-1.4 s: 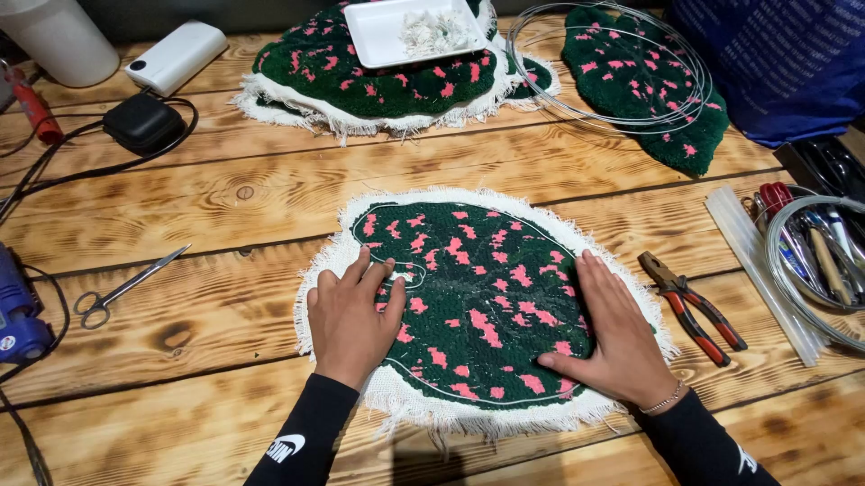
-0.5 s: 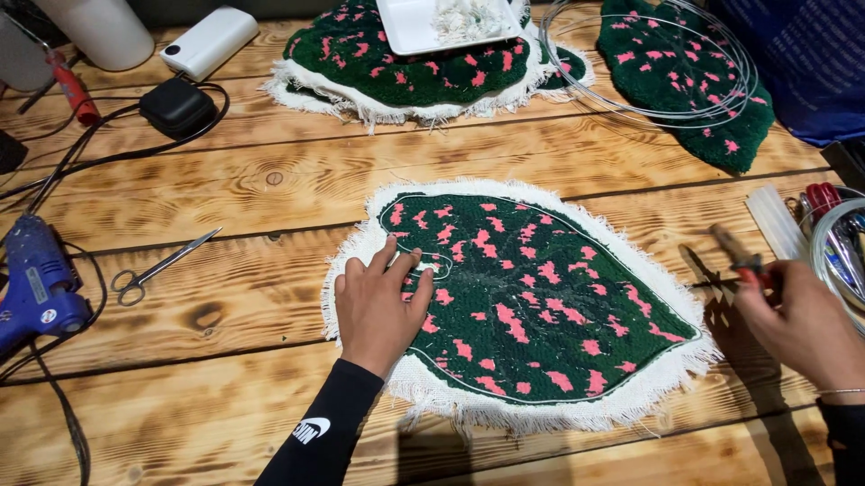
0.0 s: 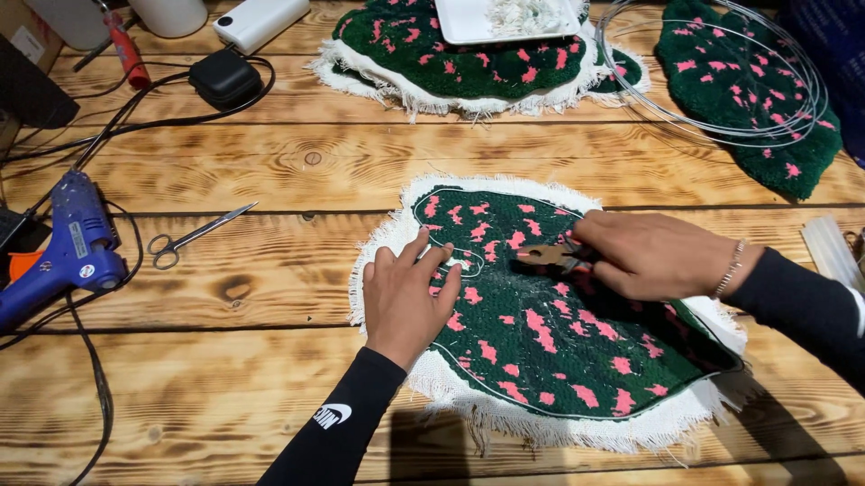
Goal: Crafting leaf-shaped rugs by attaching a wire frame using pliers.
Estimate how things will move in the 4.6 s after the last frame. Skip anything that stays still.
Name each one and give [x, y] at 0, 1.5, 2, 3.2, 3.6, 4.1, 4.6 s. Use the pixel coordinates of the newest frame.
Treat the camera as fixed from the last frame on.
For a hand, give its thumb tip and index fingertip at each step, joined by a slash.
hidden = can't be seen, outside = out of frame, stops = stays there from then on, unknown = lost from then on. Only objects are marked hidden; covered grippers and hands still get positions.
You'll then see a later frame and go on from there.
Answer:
red and black pliers: [568, 257] [500, 226] [522, 228] [590, 288] [632, 331] [625, 251] [656, 245]
green and pink leaf rug with white fringe: [541, 311] [541, 311] [541, 311] [541, 311] [544, 315] [538, 289] [529, 287]
leaf-shaped wire frame: [530, 300] [531, 293] [533, 294] [527, 305] [538, 310] [534, 282] [527, 280]
left hand: [457, 271]/[450, 252] [440, 266]/[448, 249] [440, 268]/[447, 247] [447, 272]/[440, 247] [449, 273]/[442, 253] [449, 298]/[445, 282] [450, 303]/[441, 282]
right hand: [598, 263]/[584, 247] [527, 234]/[495, 212] [541, 244]/[529, 211] [585, 317]/[614, 301] [628, 352]/[662, 347] [626, 271]/[648, 255] [639, 262]/[672, 234]

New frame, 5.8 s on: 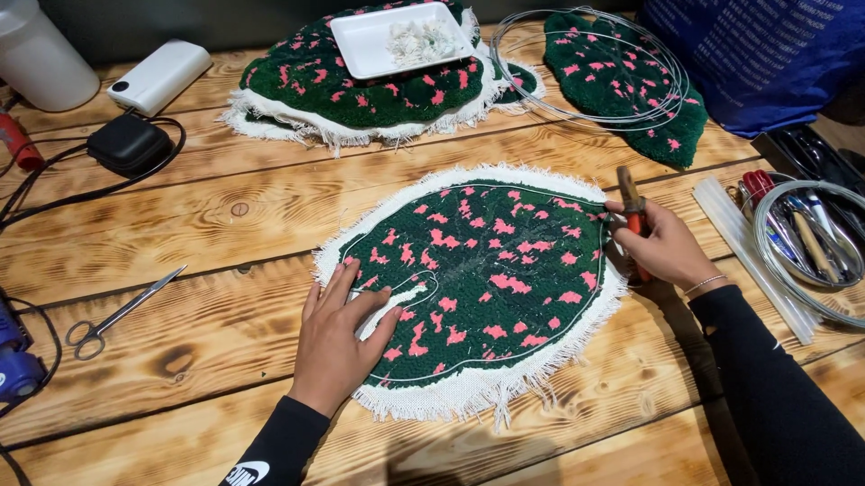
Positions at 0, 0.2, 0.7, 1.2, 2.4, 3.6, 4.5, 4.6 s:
red and black pliers: [632, 213] [610, 226] [608, 215] [607, 217] [633, 201] [463, 273] [436, 260] [432, 258]
left hand: [396, 315]/[386, 298] [397, 314]/[387, 298] [397, 314]/[387, 300] [398, 315]/[386, 300] [395, 319]/[395, 290] [392, 314]/[368, 284] [392, 314]/[368, 298] [392, 314]/[367, 300]
right hand: [618, 233]/[609, 211] [605, 246]/[620, 235] [601, 235]/[618, 234] [600, 235]/[621, 238] [621, 224]/[611, 209] [488, 276]/[484, 266] [465, 268]/[446, 242] [460, 265]/[443, 238]

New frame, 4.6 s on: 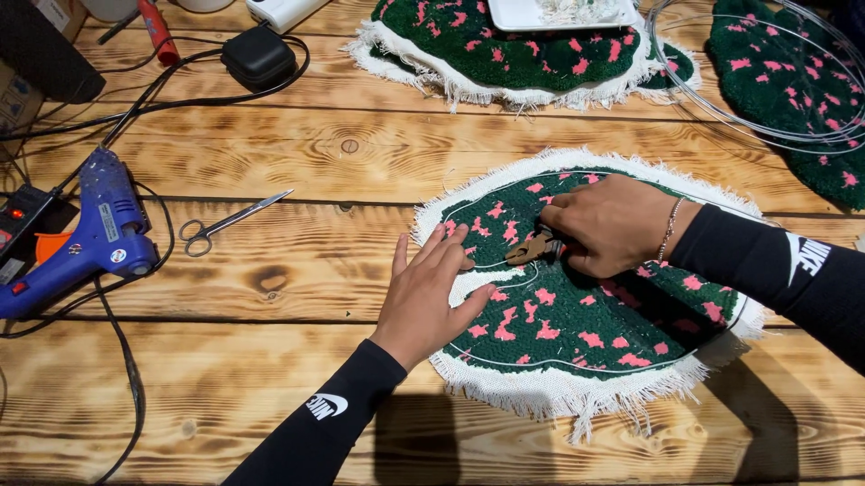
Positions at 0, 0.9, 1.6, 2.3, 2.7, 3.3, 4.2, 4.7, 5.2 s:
red and black pliers: [543, 244] [563, 256] [553, 250] [560, 242] [564, 237] [555, 310] [557, 317] [561, 311] [553, 309]
leaf-shaped wire frame: [572, 270] [581, 274] [590, 274] stops
left hand: [489, 291]/[466, 269] [490, 290]/[462, 268] [488, 277]/[460, 215] [501, 275]/[458, 215] [495, 281]/[462, 218] [485, 280]/[456, 212] [515, 280]/[459, 215] [518, 283]/[464, 215] [512, 277]/[480, 214]
right hand: [573, 259]/[561, 226] [581, 272]/[585, 247] [564, 262]/[566, 234] [569, 254]/[571, 222] [572, 253]/[576, 225] [549, 309]/[536, 283] [553, 308]/[533, 286] [554, 306]/[546, 284] [555, 306]/[547, 283]

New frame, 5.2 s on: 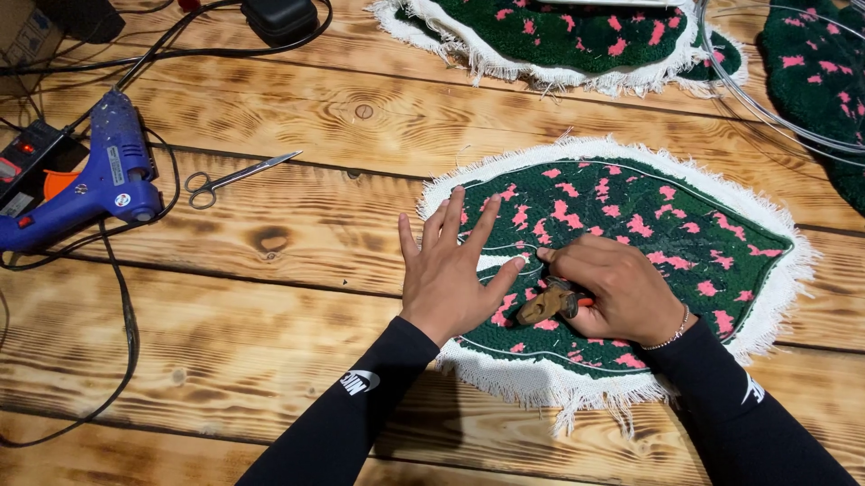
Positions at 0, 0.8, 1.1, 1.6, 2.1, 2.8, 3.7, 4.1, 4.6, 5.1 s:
red and black pliers: [558, 302] [609, 248] [591, 245] [590, 265] [583, 298] [577, 289] [569, 251] [558, 240] [552, 238] [544, 233]
left hand: [520, 265]/[495, 197] [522, 273]/[483, 189] [523, 273]/[479, 185] [520, 272]/[496, 203] stops
right hand: [561, 300]/[555, 275] [604, 260]/[611, 238] [586, 264]/[616, 244] [608, 275]/[604, 256] [574, 325]/[619, 304] [570, 326]/[610, 305] [577, 291]/[599, 248] [591, 257]/[572, 226] [586, 248]/[566, 216] [579, 226]/[553, 204]

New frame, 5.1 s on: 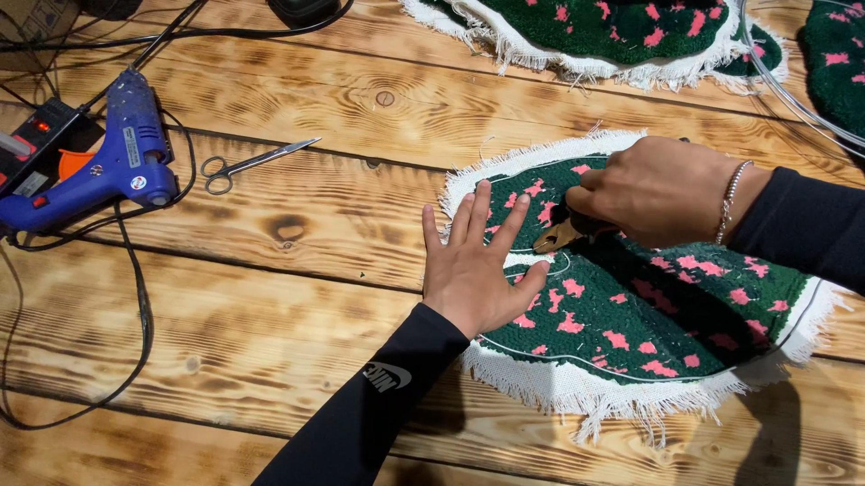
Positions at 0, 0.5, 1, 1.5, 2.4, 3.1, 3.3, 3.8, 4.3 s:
red and black pliers: [573, 229] [578, 234] [591, 232] [582, 235] [575, 245] [578, 252] [577, 248] [579, 240] [575, 235]
left hand: [543, 267]/[521, 194] [546, 268]/[504, 186] [545, 270]/[510, 186] stops
right hand: [611, 223]/[583, 200] [617, 250]/[591, 209] [630, 242]/[594, 198] [610, 249]/[580, 205] [600, 272]/[607, 225] [605, 282]/[614, 240] [605, 277]/[604, 229] [616, 258]/[596, 222] [610, 247]/[571, 201]

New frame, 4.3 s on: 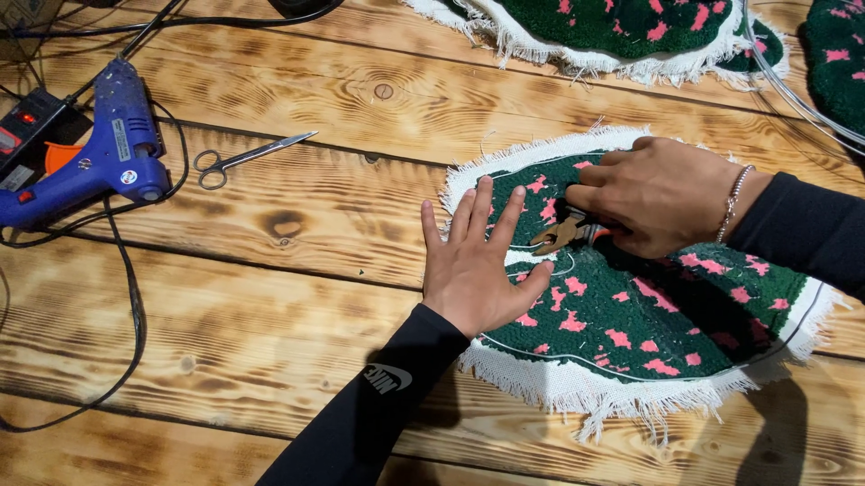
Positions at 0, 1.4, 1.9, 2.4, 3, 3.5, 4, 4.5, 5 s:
red and black pliers: [577, 232] [600, 225] [583, 229] [587, 258] [582, 254] [585, 259] [595, 257] [593, 262] [590, 246]
left hand: [547, 269]/[516, 187] [547, 268]/[536, 194] stops
right hand: [612, 245]/[574, 199] [633, 245]/[617, 195] [609, 237]/[601, 201] [613, 276]/[623, 250] [608, 266]/[622, 243] [603, 276]/[622, 251] [625, 279]/[635, 243] [625, 282]/[641, 260] [643, 261]/[614, 219]

